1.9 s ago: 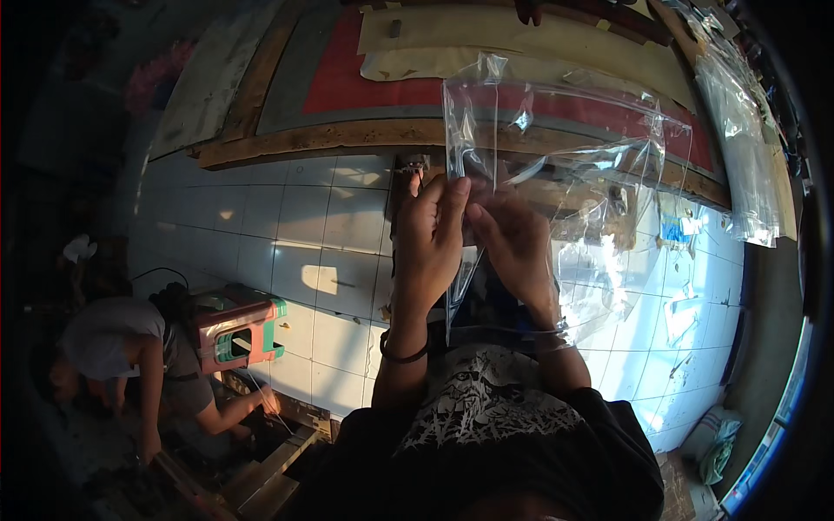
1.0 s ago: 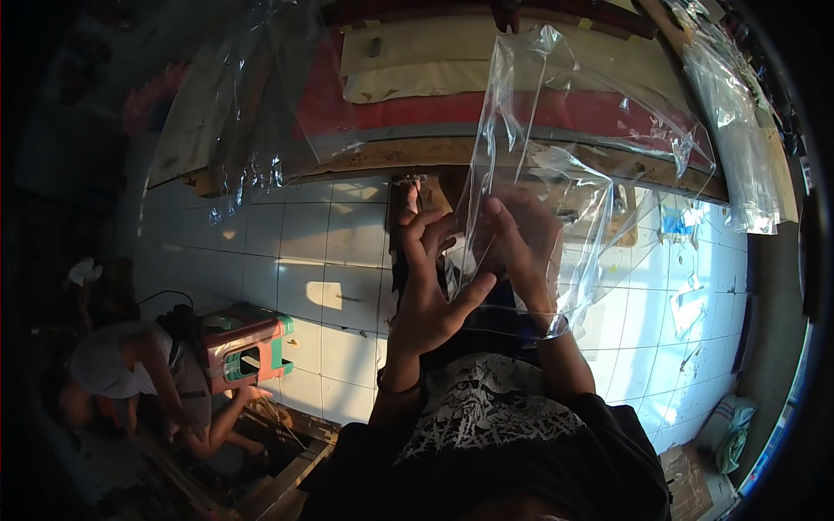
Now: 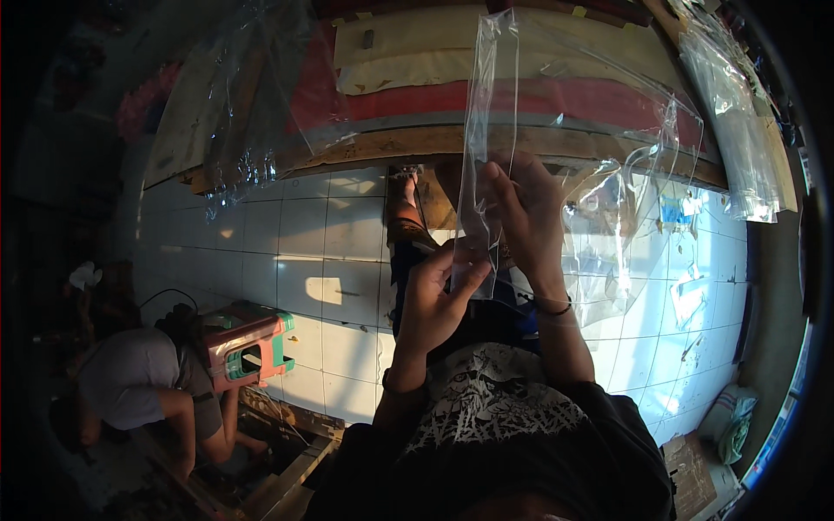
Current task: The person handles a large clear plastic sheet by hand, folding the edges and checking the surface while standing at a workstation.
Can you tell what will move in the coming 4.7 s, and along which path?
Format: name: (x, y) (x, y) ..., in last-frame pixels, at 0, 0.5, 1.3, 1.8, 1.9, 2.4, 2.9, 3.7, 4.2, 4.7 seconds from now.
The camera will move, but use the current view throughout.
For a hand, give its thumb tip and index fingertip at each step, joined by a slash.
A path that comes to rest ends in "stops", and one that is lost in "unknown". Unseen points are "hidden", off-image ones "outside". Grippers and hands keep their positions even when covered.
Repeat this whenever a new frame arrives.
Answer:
clear plastic gusseted bag: (573, 180) (570, 193) (546, 195) (529, 218) (525, 216) (515, 203) (515, 217) (506, 285) (525, 208) (583, 179)
left hand: (486, 267)/(486, 259) (477, 285)/(476, 273) (465, 248)/(462, 234) (446, 228)/(442, 208) (437, 222)/(432, 198) (419, 200)/(424, 190) (429, 224)/(431, 221) (407, 270)/(392, 214) (421, 148)/(419, 151) (497, 127)/(482, 123)
right hand: (488, 167)/(487, 162) (487, 167)/(483, 160) (464, 187)/(465, 180) (447, 221)/(447, 206) (438, 230)/(435, 209) (461, 295)/(456, 266) (555, 390)/(543, 371) (630, 155)/(625, 130) (631, 96)/(635, 107) (536, 131)/(530, 91)

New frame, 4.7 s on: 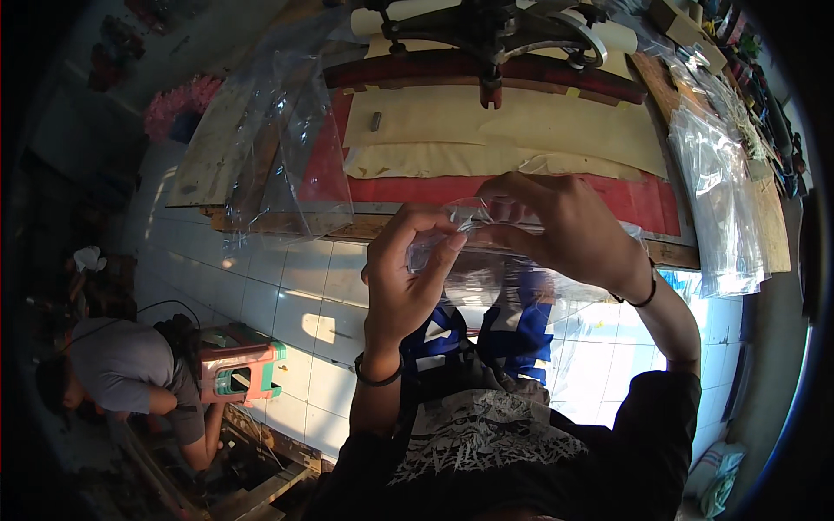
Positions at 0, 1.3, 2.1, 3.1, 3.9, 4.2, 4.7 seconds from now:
clear plastic gusseted bag: (528, 280) (537, 246) (530, 239) (508, 215) (548, 262) (550, 262) (556, 248)
left hand: (459, 233)/(449, 227) (459, 185)/(460, 192) (478, 194)/(473, 177) (437, 220)/(434, 194) (501, 277)/(510, 254) (503, 289)/(508, 273) (477, 253)/(492, 268)
right hand: (492, 238)/(494, 200) (494, 181)/(493, 185) (530, 142)/(528, 140) (547, 332)/(549, 336) (534, 283)/(527, 245) (512, 234)/(496, 197) (491, 228)/(481, 199)

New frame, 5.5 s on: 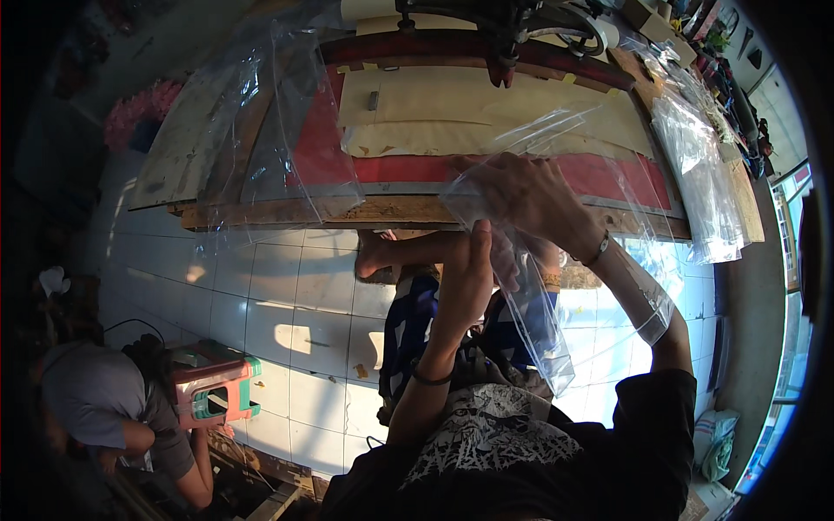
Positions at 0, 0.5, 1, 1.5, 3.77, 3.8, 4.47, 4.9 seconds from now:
clear plastic gusseted bag: (567, 234) (564, 234) (557, 223) (547, 244) (544, 325) (544, 326) (541, 336) (526, 319)
left hand: (484, 220)/(504, 252) (473, 214)/(485, 233) (452, 186)/(455, 166) (447, 272)/(450, 253) (482, 343)/(482, 263) (484, 343)/(482, 262) (484, 329)/(487, 306) (448, 292)/(452, 277)
right hand: (485, 197)/(465, 161) (495, 196)/(480, 149) (484, 213)/(469, 172) (515, 177)/(507, 134) (483, 354)/(453, 305) (481, 355)/(451, 308) (466, 360)/(448, 339) (500, 341)/(466, 305)

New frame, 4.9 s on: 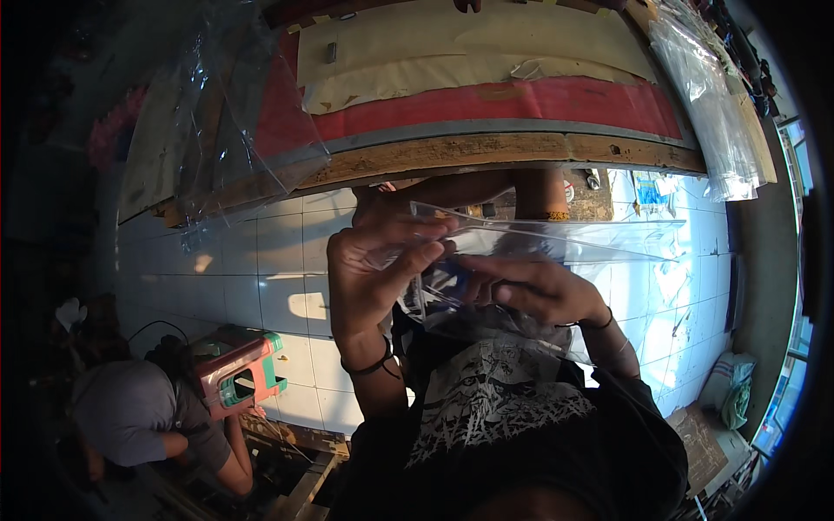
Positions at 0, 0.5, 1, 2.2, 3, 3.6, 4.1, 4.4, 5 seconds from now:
clear plastic gusseted bag: (528, 271) (517, 233) (501, 242) (522, 219) (523, 264) (511, 289) (527, 288) (524, 290) (521, 286)
left hand: (434, 248)/(437, 230) (354, 238)/(344, 229) (362, 234)/(353, 216) (433, 216)/(423, 181) (449, 245)/(428, 183) (454, 300)/(439, 219) (482, 299)/(459, 220) (488, 299)/(465, 217) (470, 309)/(448, 201)
right hand: (501, 297)/(459, 258) (658, 199)/(610, 180) (585, 199)/(605, 182) (664, 204)/(650, 184) (561, 313)/(503, 270) (499, 322)/(450, 267) (463, 316)/(429, 247) (460, 320)/(426, 250) (453, 317)/(425, 241)

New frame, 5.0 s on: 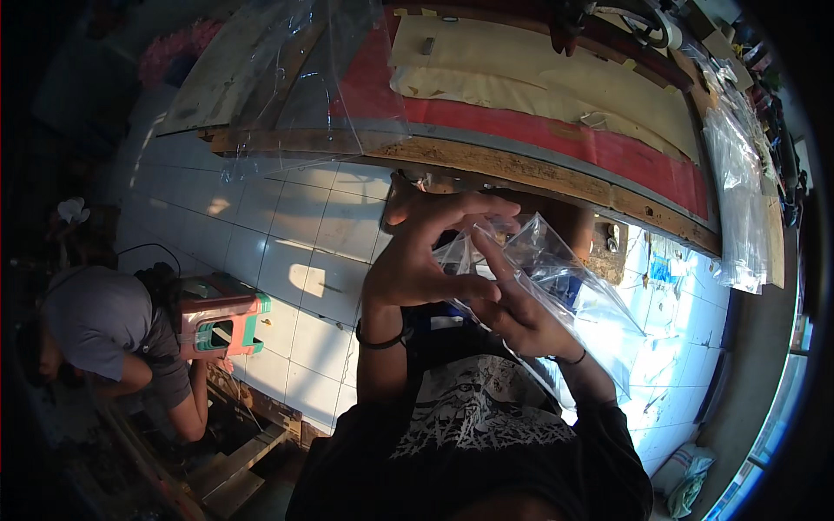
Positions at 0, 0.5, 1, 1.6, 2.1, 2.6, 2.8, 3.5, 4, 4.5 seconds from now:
clear plastic gusseted bag: (547, 300) (536, 313) (525, 302) (522, 261) (520, 265) (524, 267) (534, 272) (554, 267) (582, 223) (586, 204)
left hand: (500, 307)/(509, 207) (500, 293)/(514, 235) (478, 274)/(475, 252) (459, 249)/(445, 228) (444, 229)/(423, 234) (447, 218)/(425, 165) (455, 211)/(445, 172) (452, 171)/(449, 187) (498, 150)/(475, 167) (582, 186)/(564, 126)
right hand: (475, 315)/(473, 237) (470, 320)/(461, 314) (510, 310)/(486, 288) (583, 265)/(601, 231) (591, 237)/(591, 225) (601, 236)/(605, 221) (608, 231)/(612, 218) (641, 221)/(647, 211) (681, 182)/(682, 188) (670, 160)/(669, 173)

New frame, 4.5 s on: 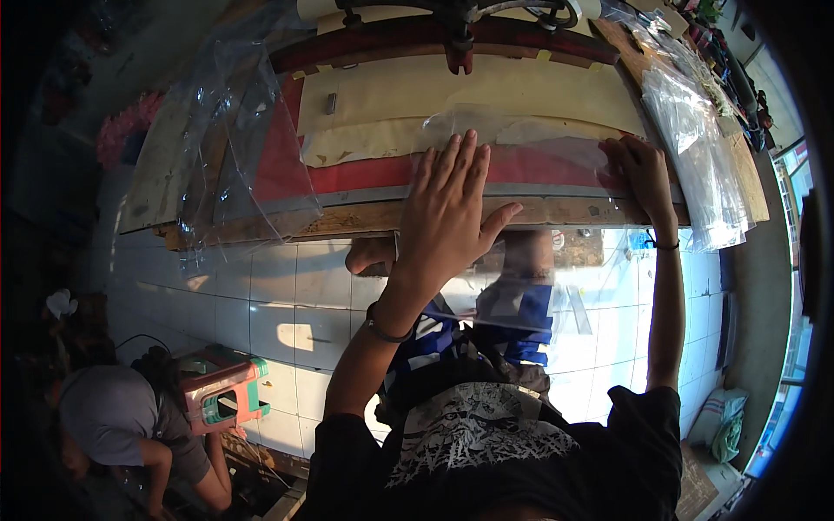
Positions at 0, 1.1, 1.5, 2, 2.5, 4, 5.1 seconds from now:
clear plastic gusseted bag: (528, 219) (513, 210) (516, 209) (522, 211) (515, 216) (515, 203) (524, 200)
left hand: (514, 206)/(482, 147) (471, 195)/(442, 152) (449, 228)/(421, 188) (457, 204)/(429, 154) (439, 280)/(399, 238) (379, 227)/(369, 220) (383, 237)/(368, 226)
right hand: (613, 143)/(616, 156) (464, 149)/(444, 116) (465, 149)/(445, 117) (468, 148)/(455, 100) (468, 143)/(452, 97) (468, 148)/(456, 103) (461, 143)/(453, 106)

